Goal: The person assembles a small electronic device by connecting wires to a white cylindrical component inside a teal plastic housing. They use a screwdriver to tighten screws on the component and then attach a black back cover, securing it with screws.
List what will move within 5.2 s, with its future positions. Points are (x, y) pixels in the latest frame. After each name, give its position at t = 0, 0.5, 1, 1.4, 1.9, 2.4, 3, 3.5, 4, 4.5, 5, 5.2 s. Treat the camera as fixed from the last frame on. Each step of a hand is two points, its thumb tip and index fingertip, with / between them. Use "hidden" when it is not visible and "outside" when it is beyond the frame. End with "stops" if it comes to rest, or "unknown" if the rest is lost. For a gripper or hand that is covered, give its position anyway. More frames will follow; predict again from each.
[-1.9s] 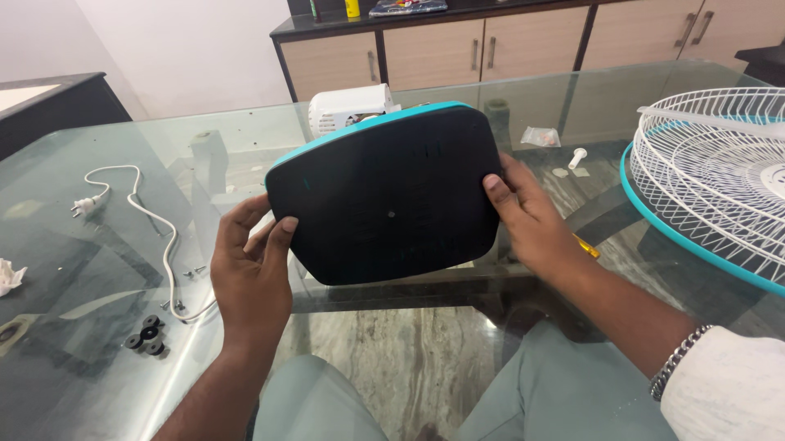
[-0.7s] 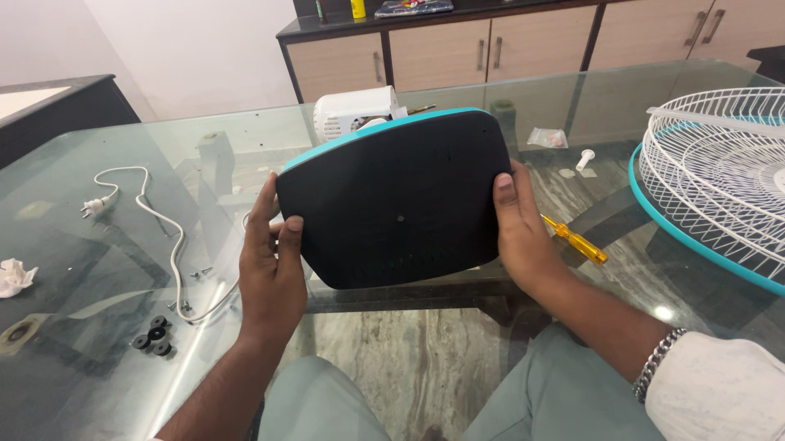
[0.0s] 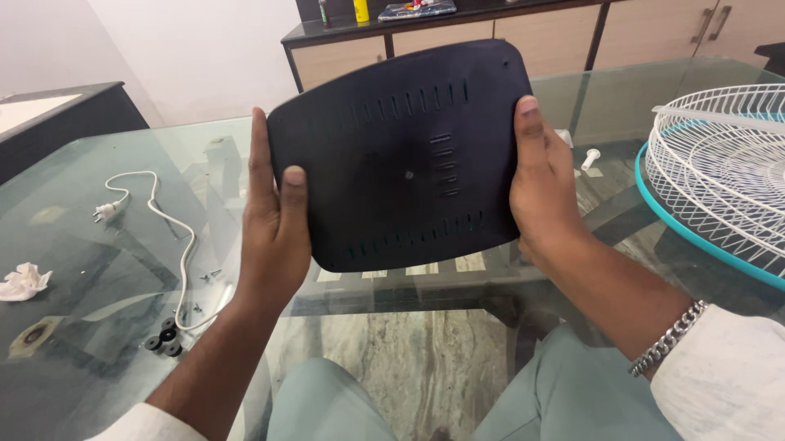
teal fan base with black cover: (402, 162) (396, 142) (389, 122) (394, 124) (401, 148) (397, 149) (404, 215) (397, 208) stops
left hand: (294, 169)/(256, 114) (298, 141)/(245, 79) (286, 118)/(237, 60) (289, 121)/(248, 62) (304, 148)/(255, 88) (300, 151)/(252, 98) (316, 227)/(288, 187) (317, 219)/(289, 185) (319, 224)/(287, 186) (329, 228)/(277, 171) (329, 225)/(275, 174) (325, 227)/(271, 176)
right hand: (533, 105)/(485, 119) (513, 105)/(511, 88) (516, 159)/(474, 164) (506, 165)/(481, 155) (528, 98)/(487, 111) (526, 96)/(488, 108) (584, 48)/(523, 76) (588, 60)/(556, 71) (572, 73)/(566, 62) (548, 81)/(567, 44) (496, 112)/(544, 21) (481, 115)/outside

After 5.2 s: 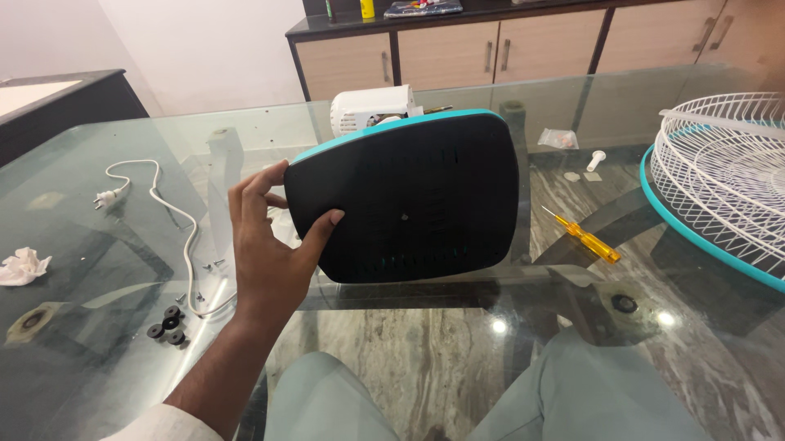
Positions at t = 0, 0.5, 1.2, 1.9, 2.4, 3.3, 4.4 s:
black rubber foot: (155, 330) (155, 330) (155, 330) (129, 321) (248, 297) (304, 255) (300, 180)
left hand: (335, 217)/(284, 165) (349, 240)/(315, 189) (140, 340)/(132, 311) (139, 332)/(135, 314) (252, 310)/(246, 291) (303, 268)/(248, 204) (309, 188)/(299, 166)
right hand: (496, 108)/outside (457, 194)/(479, 145) (463, 189)/(483, 146) stops

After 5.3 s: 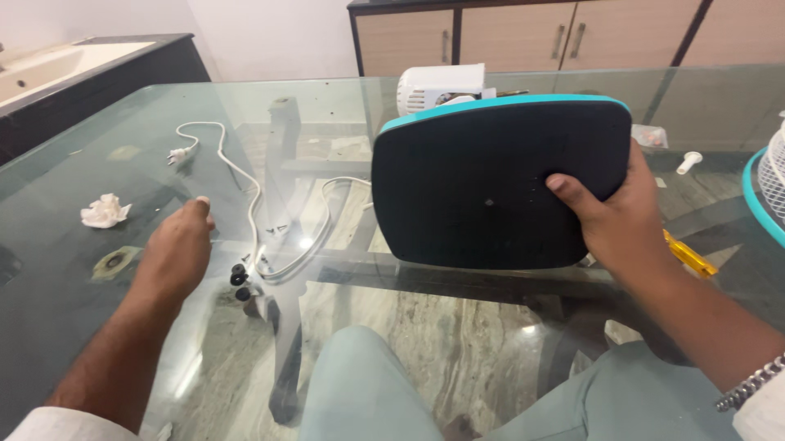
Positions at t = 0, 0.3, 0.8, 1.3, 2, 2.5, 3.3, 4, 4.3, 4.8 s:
teal fan base with black cover: (495, 185) (496, 186) (495, 186) (496, 187) (496, 178) (528, 167) stops
black rubber foot: hidden hidden hidden hidden (508, 133) (531, 130) (540, 101) (576, 106) (591, 108) (592, 108)
small silver screw: hidden hidden hidden hidden (584, 152) (606, 139) (624, 117) (643, 93) (619, 101) (600, 114)
left hand: (201, 199)/(216, 224) (245, 253)/(209, 251) (248, 259)/(223, 246) (234, 258)/(214, 245) (572, 154)/(522, 144) (597, 138)/(548, 136) (602, 122)/(560, 99) (570, 113)/(578, 74) (596, 119)/(579, 96) (594, 133)/(584, 95)
right hand: (551, 177)/(580, 135) (553, 174)/(582, 134) (551, 178)/(580, 134) (551, 179)/(582, 136) (566, 180)/(608, 137) (625, 149)/(602, 135) (610, 126)/(607, 119) (662, 99)/(648, 100) (649, 105)/(634, 108) (636, 112)/(610, 113)

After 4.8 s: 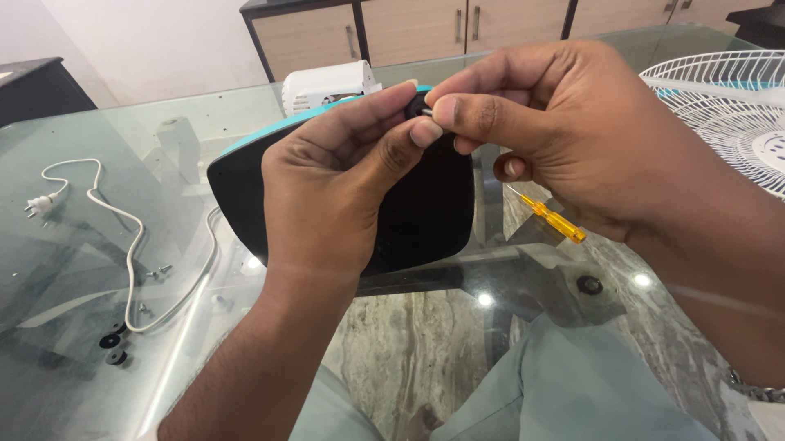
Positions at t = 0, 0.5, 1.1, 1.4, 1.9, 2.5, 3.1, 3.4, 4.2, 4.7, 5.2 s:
black rubber foot: (417, 107) (424, 101) (428, 102) (424, 104) (437, 129) (435, 125) (449, 106) (454, 109) (459, 119) (450, 118) (450, 117)
small silver screw: (427, 111) (426, 111) (426, 111) (425, 110) (431, 118) (436, 126) (451, 110) (455, 109) hidden hidden hidden
yellow screwdriver: (553, 218) (553, 218) (553, 218) (553, 218) (553, 218) (547, 168) (544, 162) (548, 166) (524, 178) (501, 173) (501, 169)
left hand: (420, 133)/(410, 94) (420, 130)/(409, 82) (417, 132)/(415, 89) (406, 131)/(417, 95) (420, 137)/(430, 122) (433, 136)/(435, 118) (449, 116)/(443, 98) (454, 121)/(447, 100) (459, 135)/(454, 115) (444, 128)/(448, 110) (444, 128)/(445, 110)
right hand: (454, 107)/(440, 108) (440, 115)/(431, 75) (446, 113)/(443, 88) (445, 117)/(435, 94) (521, 176)/(548, 151) (557, 161)/(553, 182) (529, 185)/(530, 153) (520, 185)/(525, 154) (522, 192)/(519, 170) (506, 196)/(489, 173) (497, 184)/(480, 161)

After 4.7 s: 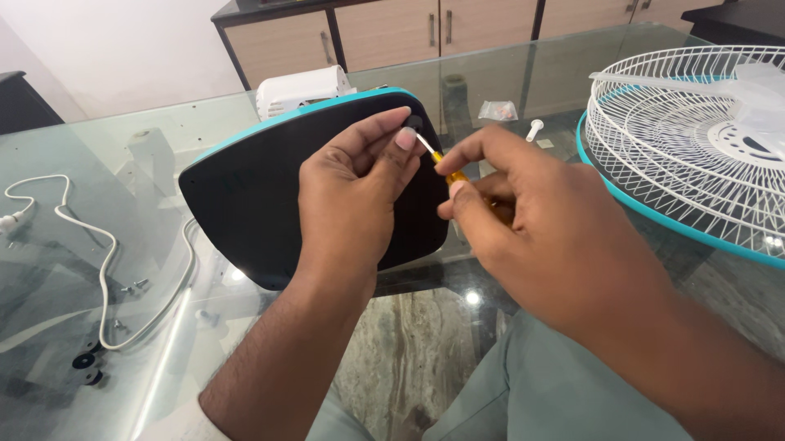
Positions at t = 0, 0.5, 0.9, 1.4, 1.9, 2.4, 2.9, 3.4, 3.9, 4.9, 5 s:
yellow screwdriver: (454, 176) (449, 172) (447, 170) (445, 165) (437, 165) (429, 163) (424, 166) hidden (397, 165) hidden hidden
left hand: (407, 133)/(411, 116) (407, 134)/(408, 116) (407, 131)/(408, 114) (403, 130)/(402, 115) (402, 125)/(403, 120) (416, 138)/(400, 99) (403, 131)/(399, 101) (407, 132)/(403, 104) (409, 133)/(403, 105) (410, 132)/(405, 113) (416, 139)/(405, 114)
right hand: (467, 198)/(451, 176) (457, 187)/(442, 164) (467, 202)/(453, 170) (464, 185)/(455, 174) (457, 171)/(444, 159) (462, 165)/(458, 157) (456, 153)/(440, 154) (446, 163)/(449, 136) (430, 184)/(463, 139) (421, 169)/(439, 132) (424, 161)/(446, 134)

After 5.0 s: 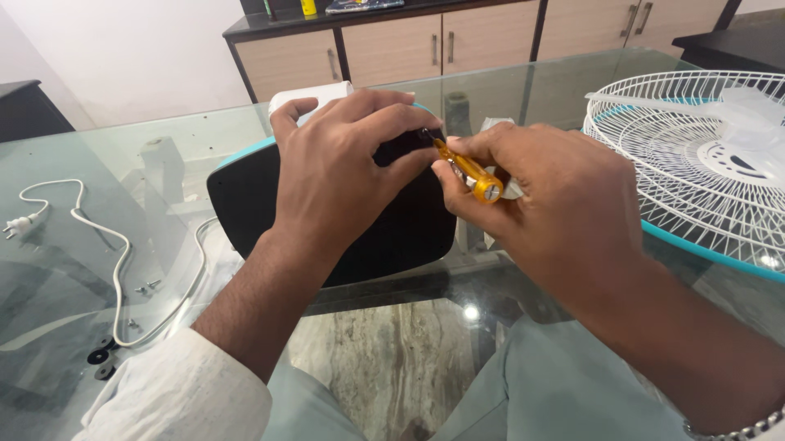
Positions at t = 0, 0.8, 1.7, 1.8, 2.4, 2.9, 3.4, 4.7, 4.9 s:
yellow screwdriver: (467, 172) (442, 153) (448, 185) (446, 184) (439, 180) (456, 178) (441, 188) (440, 153) (445, 163)
left hand: (433, 154)/(424, 131) (426, 146)/(422, 133) (424, 146)/(423, 137) (425, 147)/(423, 136) (417, 140)/(421, 139) (422, 142)/(423, 139) (415, 145)/(423, 139) (416, 146)/(427, 138) (426, 150)/(427, 142)
right hand: (444, 174)/(464, 150) (442, 204)/(460, 178) (451, 227)/(472, 200) (452, 227)/(468, 195) (454, 227)/(437, 210) (442, 203)/(486, 180) (464, 228)/(430, 203) (476, 202)/(427, 199) (468, 215)/(438, 213)

